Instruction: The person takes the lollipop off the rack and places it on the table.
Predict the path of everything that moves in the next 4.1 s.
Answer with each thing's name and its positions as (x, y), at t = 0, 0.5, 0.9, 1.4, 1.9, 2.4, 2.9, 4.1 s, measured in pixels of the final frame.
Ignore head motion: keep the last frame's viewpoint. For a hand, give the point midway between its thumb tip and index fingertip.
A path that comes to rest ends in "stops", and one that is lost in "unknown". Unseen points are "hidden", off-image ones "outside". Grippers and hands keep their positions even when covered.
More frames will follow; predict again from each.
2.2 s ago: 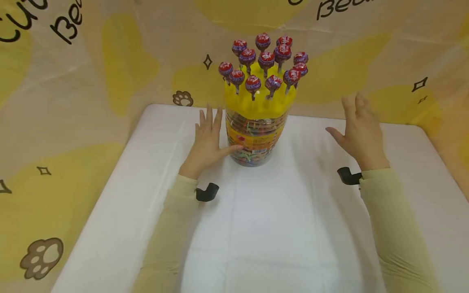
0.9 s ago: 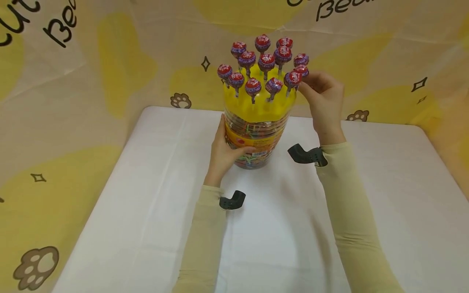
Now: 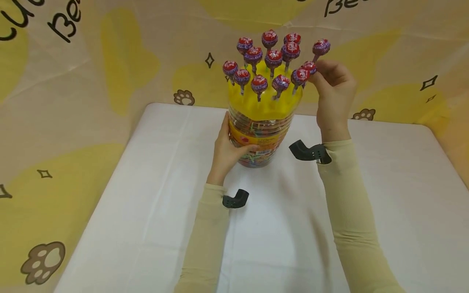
purple and red wrapped lollipop: (320, 50) (339, 80) (322, 110) (309, 129) (298, 139) (296, 143) stops
right hand: (310, 65) (323, 92) (312, 120) (303, 139) (295, 149) (295, 151) (296, 152) (306, 138)

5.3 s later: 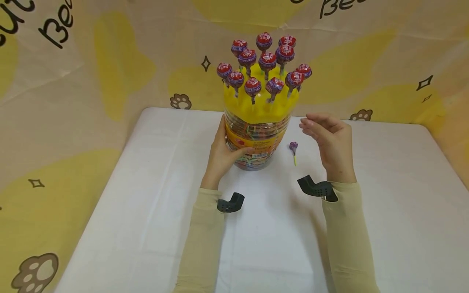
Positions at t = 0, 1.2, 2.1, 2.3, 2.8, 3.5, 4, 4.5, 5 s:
purple and red wrapped lollipop: (304, 72) (304, 72) (303, 70) (304, 69) (313, 64) (321, 73) (321, 85) (321, 102) (321, 118)
right hand: (304, 117) (299, 86) (298, 83) (299, 80) (305, 77) (312, 86) (313, 98) (315, 113) (316, 127)

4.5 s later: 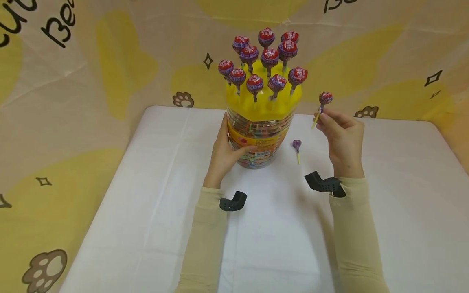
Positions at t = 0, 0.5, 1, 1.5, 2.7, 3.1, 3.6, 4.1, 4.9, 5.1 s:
purple and red wrapped lollipop: (325, 99) (324, 116) (315, 132) (307, 141) (305, 145) stops
right hand: (319, 111) (320, 125) (313, 141) (308, 149) (308, 151) (310, 150) (311, 144) (313, 136) (315, 128) (313, 126)

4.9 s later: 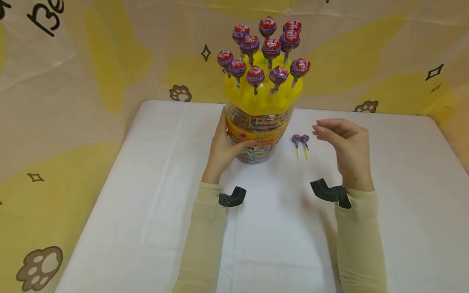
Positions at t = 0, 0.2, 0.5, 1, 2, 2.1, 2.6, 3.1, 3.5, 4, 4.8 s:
purple and red wrapped lollipop: (299, 69) (299, 69) (299, 69) (299, 69) (298, 69) (298, 69) (299, 69) (300, 66) (306, 62) (322, 71) (332, 102)
right hand: (316, 124) (314, 121) (309, 109) (302, 94) (293, 84) (292, 84) (290, 85) (292, 82) (296, 77) (307, 85) (321, 113)

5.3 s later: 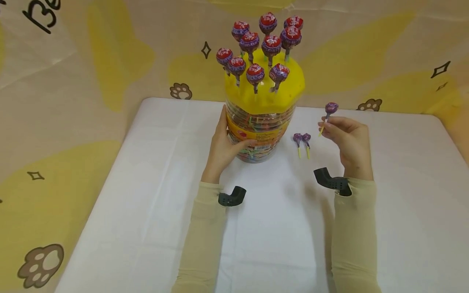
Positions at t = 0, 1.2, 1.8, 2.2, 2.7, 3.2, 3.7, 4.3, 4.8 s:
purple and red wrapped lollipop: (331, 109) (319, 134) (318, 136) (314, 138) stops
right hand: (321, 121) (316, 144) (316, 146) (315, 147) (316, 147) (319, 144) (320, 130) (325, 119) (322, 110)

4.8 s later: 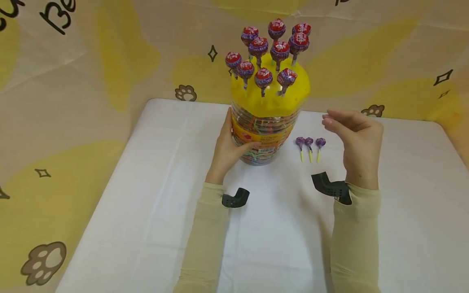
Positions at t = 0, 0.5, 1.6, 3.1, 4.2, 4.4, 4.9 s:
purple and red wrapped lollipop: (298, 45) (298, 45) (298, 45) (330, 40) (345, 87) (347, 95) (348, 106)
right hand: (326, 114) (315, 91) (293, 65) (310, 61) (326, 102) (328, 109) (333, 119)

